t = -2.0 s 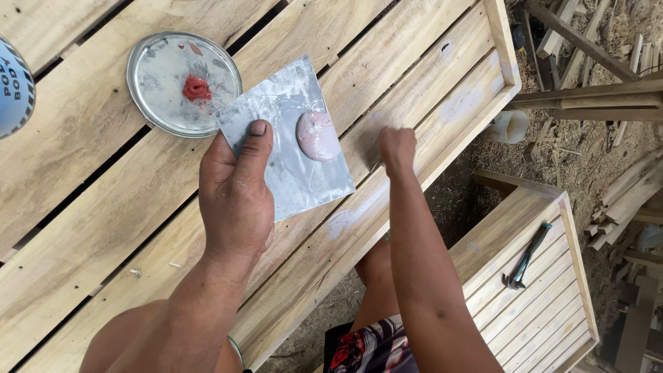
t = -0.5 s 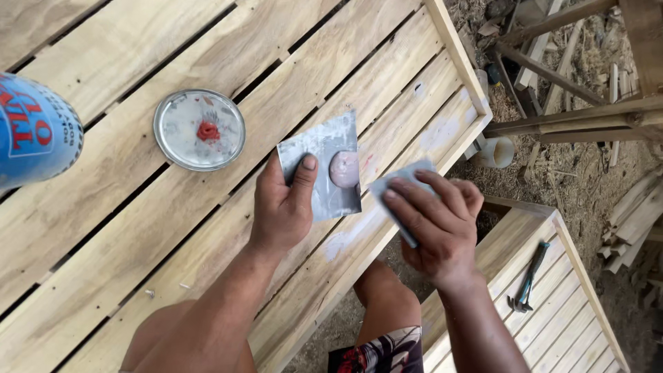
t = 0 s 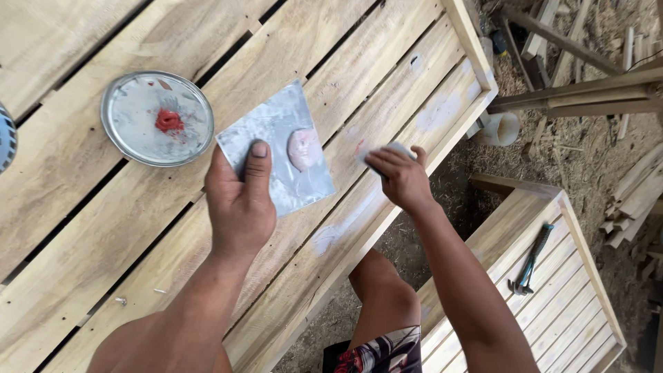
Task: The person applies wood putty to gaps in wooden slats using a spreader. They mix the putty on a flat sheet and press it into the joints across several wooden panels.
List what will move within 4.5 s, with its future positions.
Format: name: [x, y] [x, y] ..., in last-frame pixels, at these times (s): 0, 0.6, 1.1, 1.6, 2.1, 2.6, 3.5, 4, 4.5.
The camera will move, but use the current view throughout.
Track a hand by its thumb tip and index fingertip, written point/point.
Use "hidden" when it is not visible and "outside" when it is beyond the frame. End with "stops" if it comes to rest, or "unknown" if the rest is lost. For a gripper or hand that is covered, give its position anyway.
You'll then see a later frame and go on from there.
square metal putty sheet: [278, 148] [278, 145] [270, 152] [259, 149] [250, 154] [240, 152] [213, 228] [171, 230] [186, 246]
small gray putty spreader: [383, 156] [376, 126] [407, 130] [383, 149] [374, 164] [348, 176] [323, 250] hidden hidden
left hand: [260, 150]/[264, 136] [257, 146]/[264, 140] [249, 147]/[255, 139] [231, 145]/[237, 133] [221, 145]/[229, 128] [204, 155]/[203, 116] [195, 239]/[204, 198] [131, 253]/[169, 223] [129, 260]/[172, 219]
right hand: [378, 164]/[364, 159] [377, 145]/[359, 134] [406, 137]/[405, 131] [384, 155]/[373, 146] [376, 169]/[367, 161] [358, 179]/[349, 167] [334, 269]/[305, 257] [278, 254]/[283, 235] [260, 257]/[271, 247]

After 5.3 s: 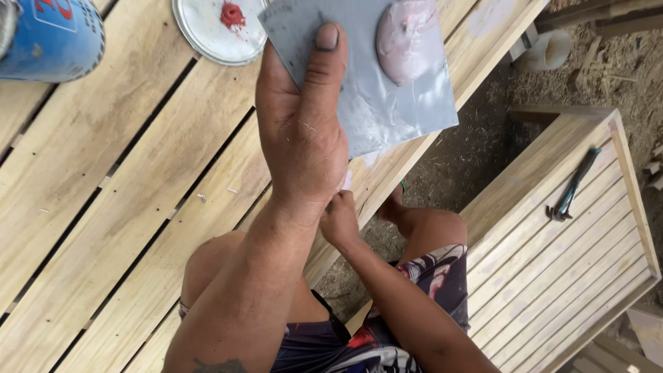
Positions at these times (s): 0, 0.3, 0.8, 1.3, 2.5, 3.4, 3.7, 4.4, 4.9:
square metal putty sheet: [368, 62] [375, 65] [373, 69] [370, 78] [658, 88] [444, 175] [349, 244] outside outside
small gray putty spreader: hidden hidden [364, 186] [370, 195] outside [613, 112] [412, 239] [236, 249] [277, 244]
left hand: [326, 49]/[340, 24] [328, 48]/[346, 25] [325, 50]/[341, 28] [315, 53]/[326, 28] [648, 79]/[632, 9] [429, 185]/[408, 163] [349, 264]/[328, 242] outside outside
right hand: [319, 201]/[325, 186] [335, 192]/[342, 181] [355, 193]/[362, 188] [362, 195]/[369, 198] outside [634, 117]/[628, 123] [435, 237]/[404, 257] [259, 243]/[251, 250] [271, 242]/[280, 243]

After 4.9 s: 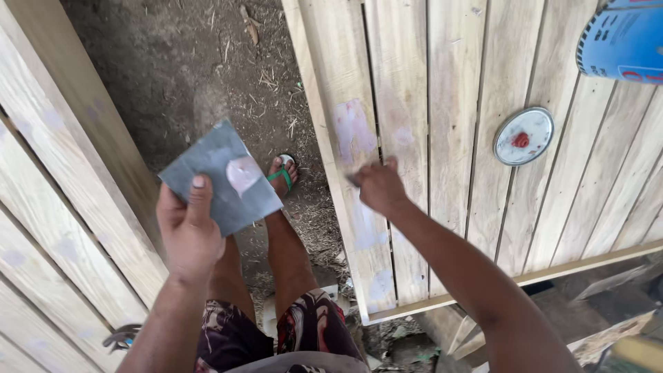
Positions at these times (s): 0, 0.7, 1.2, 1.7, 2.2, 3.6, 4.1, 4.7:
square metal putty sheet: [222, 178] [212, 157] [292, 125] [392, 64] [272, 139] [254, 159] [257, 154] [410, 121]
small gray putty spreader: [357, 179] [348, 146] [370, 154] [424, 122] [357, 86] [345, 76] [382, 181] [516, 144]
left hand: [198, 178]/[199, 163] [192, 162]/[196, 148] [268, 130]/[267, 105] [383, 69]/[383, 44] [255, 138]/[249, 125] [238, 163]/[238, 156] [240, 158]/[242, 152] [389, 131]/[378, 107]
right hand: [369, 185]/[353, 178] [346, 171]/[337, 153] [359, 164]/[353, 140] [418, 140]/[403, 121] [367, 94]/[356, 81] [357, 79]/[347, 73] [379, 201]/[371, 184] [513, 158]/[509, 122]

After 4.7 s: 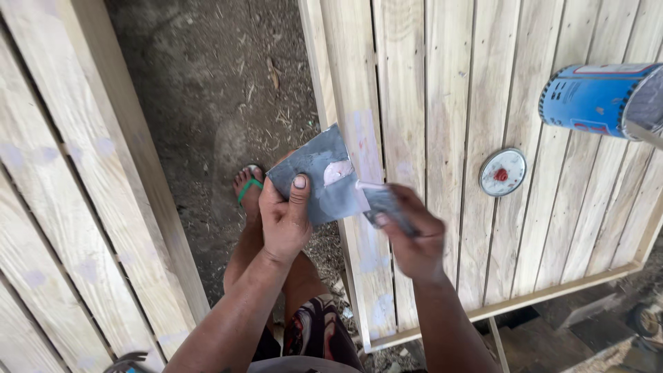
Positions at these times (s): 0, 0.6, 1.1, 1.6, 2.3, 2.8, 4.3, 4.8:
square metal putty sheet: [319, 176] [309, 168] [245, 190] [258, 213] [255, 229] [256, 229] [348, 181] [357, 146]
small gray putty spreader: [386, 206] [361, 196] [375, 134] [375, 154] [358, 169] [353, 190] [409, 194] [394, 171]
left hand: [301, 183]/[299, 159] [300, 180]/[291, 157] [224, 196]/[224, 184] [237, 216]/[242, 207] [234, 231]/[238, 220] [238, 234]/[242, 222] [338, 190]/[325, 170] [351, 153]/[339, 138]
right hand: [384, 215]/[384, 191] [365, 217]/[345, 199] [383, 138]/[370, 127] [387, 163]/[371, 152] [363, 192]/[347, 172] [353, 208]/[339, 187] [404, 205]/[401, 184] [407, 197]/[386, 169]

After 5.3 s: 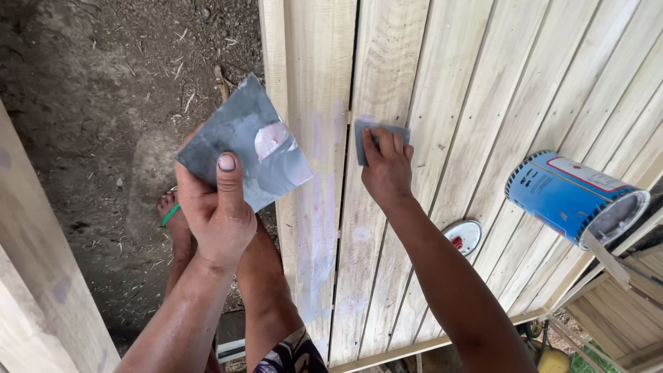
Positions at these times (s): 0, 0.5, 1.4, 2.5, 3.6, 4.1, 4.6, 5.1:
square metal putty sheet: [246, 145] [247, 148] [259, 148] outside outside outside outside outside
small gray putty spreader: [380, 140] [367, 147] [384, 117] outside outside outside outside outside
left hand: [229, 161]/[217, 135] [227, 162]/[217, 136] [240, 155]/[236, 132] outside outside outside outside outside
right hand: [377, 159]/[366, 133] [379, 157]/[369, 136] [377, 132]/[394, 108] outside outside outside outside outside

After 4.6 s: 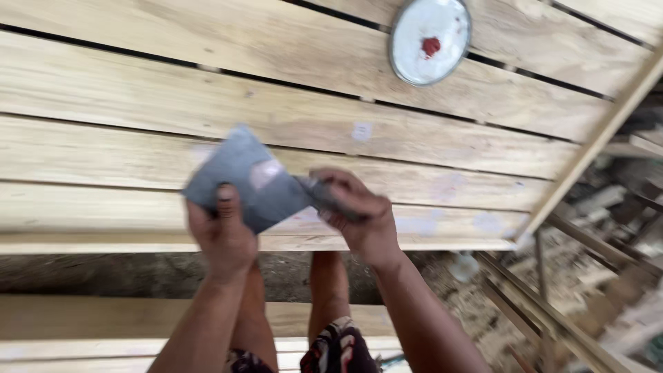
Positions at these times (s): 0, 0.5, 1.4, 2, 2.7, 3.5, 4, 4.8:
square metal putty sheet: [247, 181] [284, 242] [509, 212] [517, 218] [534, 204] [534, 206] [562, 222] [538, 216]
small gray putty spreader: [329, 198] [394, 248] [542, 204] [561, 244] [523, 202] [504, 221] [557, 254] [525, 214]
left hand: [228, 196]/[222, 173] [269, 236]/[270, 213] [509, 209]/[502, 198] [517, 214]/[508, 219] [532, 194]/[531, 195] [538, 201]/[529, 193] [562, 220]/[555, 213] [542, 214]/[535, 206]
right hand: [327, 217]/[334, 199] [394, 254]/[384, 237] [534, 208]/[533, 200] [561, 250]/[564, 237] [519, 206]/[517, 195] [507, 232]/[504, 217] [548, 267]/[557, 249] [516, 221]/[529, 208]

